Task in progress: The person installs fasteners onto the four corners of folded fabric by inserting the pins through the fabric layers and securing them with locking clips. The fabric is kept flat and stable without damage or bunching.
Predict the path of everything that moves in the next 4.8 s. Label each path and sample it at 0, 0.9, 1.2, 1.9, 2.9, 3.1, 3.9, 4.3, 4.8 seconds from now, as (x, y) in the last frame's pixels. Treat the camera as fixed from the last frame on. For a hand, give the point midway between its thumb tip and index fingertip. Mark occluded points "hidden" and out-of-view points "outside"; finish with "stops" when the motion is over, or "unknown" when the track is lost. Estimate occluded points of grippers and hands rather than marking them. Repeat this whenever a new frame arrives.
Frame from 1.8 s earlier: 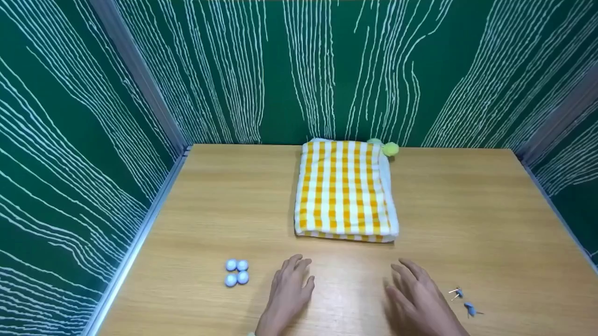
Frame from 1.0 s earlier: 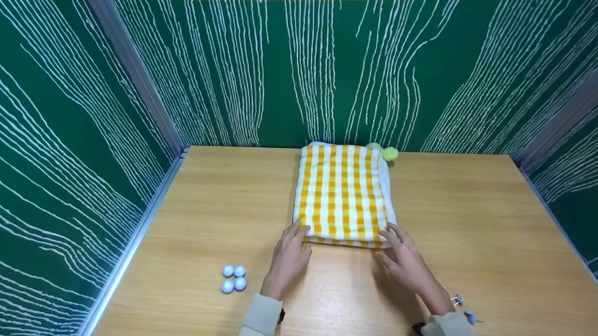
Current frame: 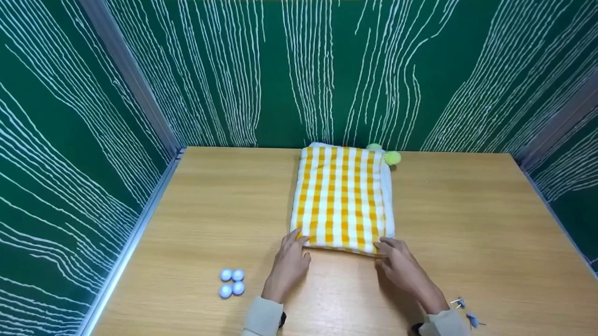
yellow checked fabric with pom-poms: (343, 198) (342, 225) (341, 232) (344, 241) (338, 242) (338, 240) (342, 242) (341, 244) (341, 257)
left hand: (321, 243) (316, 278) (312, 284) (295, 271) (348, 296) (356, 308) (322, 295) (303, 287) (293, 294)
right hand: (388, 250) (389, 287) (387, 299) (361, 317) (391, 264) (396, 253) (394, 265) (391, 282) (386, 310)

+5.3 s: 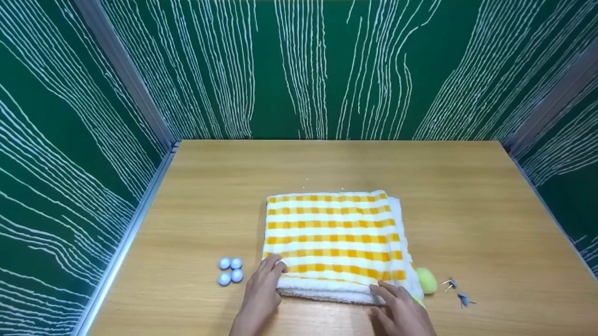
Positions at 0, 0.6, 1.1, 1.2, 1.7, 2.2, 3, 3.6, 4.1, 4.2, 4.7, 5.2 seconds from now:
blue-headed pin: (462, 297) (462, 297) (462, 297) (461, 298) (457, 303) (459, 303) (451, 295) (423, 276) (412, 266) (410, 263) (401, 257) hidden
left hand: (289, 280) (352, 290) (398, 302) (403, 303) (410, 294) (418, 289) (398, 260) (398, 255) stops
right hand: (382, 296) (455, 281) (463, 294) (464, 296) (467, 301) (468, 299) (458, 291) (432, 276) (419, 266) (418, 264) (411, 259) (405, 256)

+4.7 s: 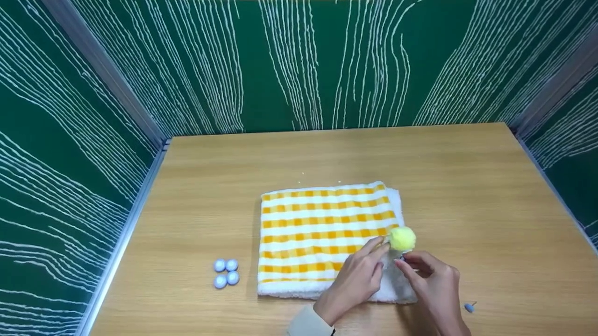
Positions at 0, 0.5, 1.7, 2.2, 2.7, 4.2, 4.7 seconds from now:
left hand: (398, 250) (401, 252) (407, 253) (405, 247) (402, 251) (257, 272) (253, 277)
right hand: (411, 257) (405, 254) (409, 247) (403, 244) stops

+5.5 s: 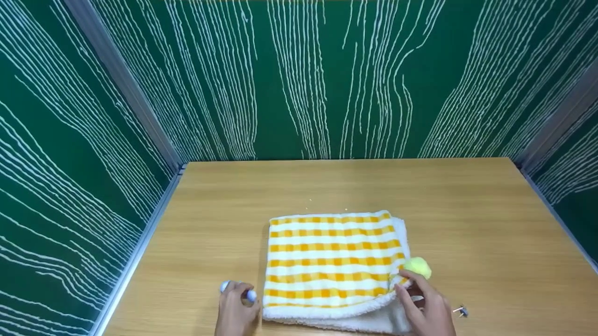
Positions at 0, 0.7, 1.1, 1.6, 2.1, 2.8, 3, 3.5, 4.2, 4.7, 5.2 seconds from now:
round pale blue locking clip: (251, 295) (333, 276) (370, 278) (378, 281) (382, 285) (387, 292) (386, 288) (363, 270) (303, 246) (283, 249) (282, 252)
left hand: (269, 294) (354, 273) (387, 277) (397, 280) (402, 285) (412, 292) (406, 287) (386, 266) (327, 239) (301, 242) (300, 246)
right hand: (408, 275) (405, 276) (404, 279) (403, 281) (403, 282) (406, 283) (406, 283) (409, 277) (407, 289) (416, 293) (428, 293)

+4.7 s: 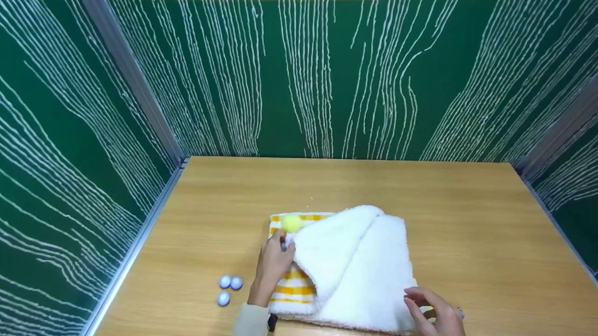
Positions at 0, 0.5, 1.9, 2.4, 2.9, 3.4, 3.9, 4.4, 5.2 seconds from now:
blue-headed pin: hidden hidden hidden hidden outside (452, 318) (422, 297) (409, 288) hidden
left hand: (302, 239) (301, 243) (414, 333) (416, 323) (410, 319) (405, 291) (399, 278) (400, 274) (405, 280)
right hand: (416, 293) (428, 293) unknown

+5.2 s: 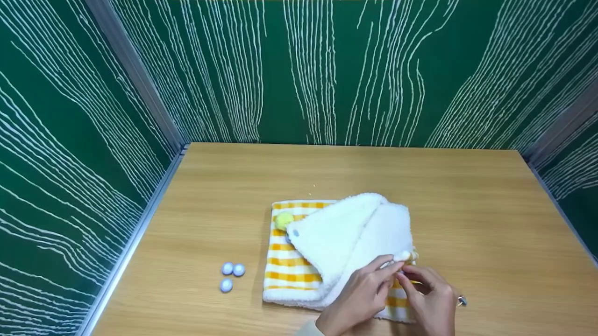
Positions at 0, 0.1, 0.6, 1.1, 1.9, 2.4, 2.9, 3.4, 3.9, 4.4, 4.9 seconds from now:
left hand: (409, 269) (410, 270) (409, 270) (410, 277) (351, 266) (328, 260) (302, 255) (280, 252) (268, 257) (261, 265) (265, 268)

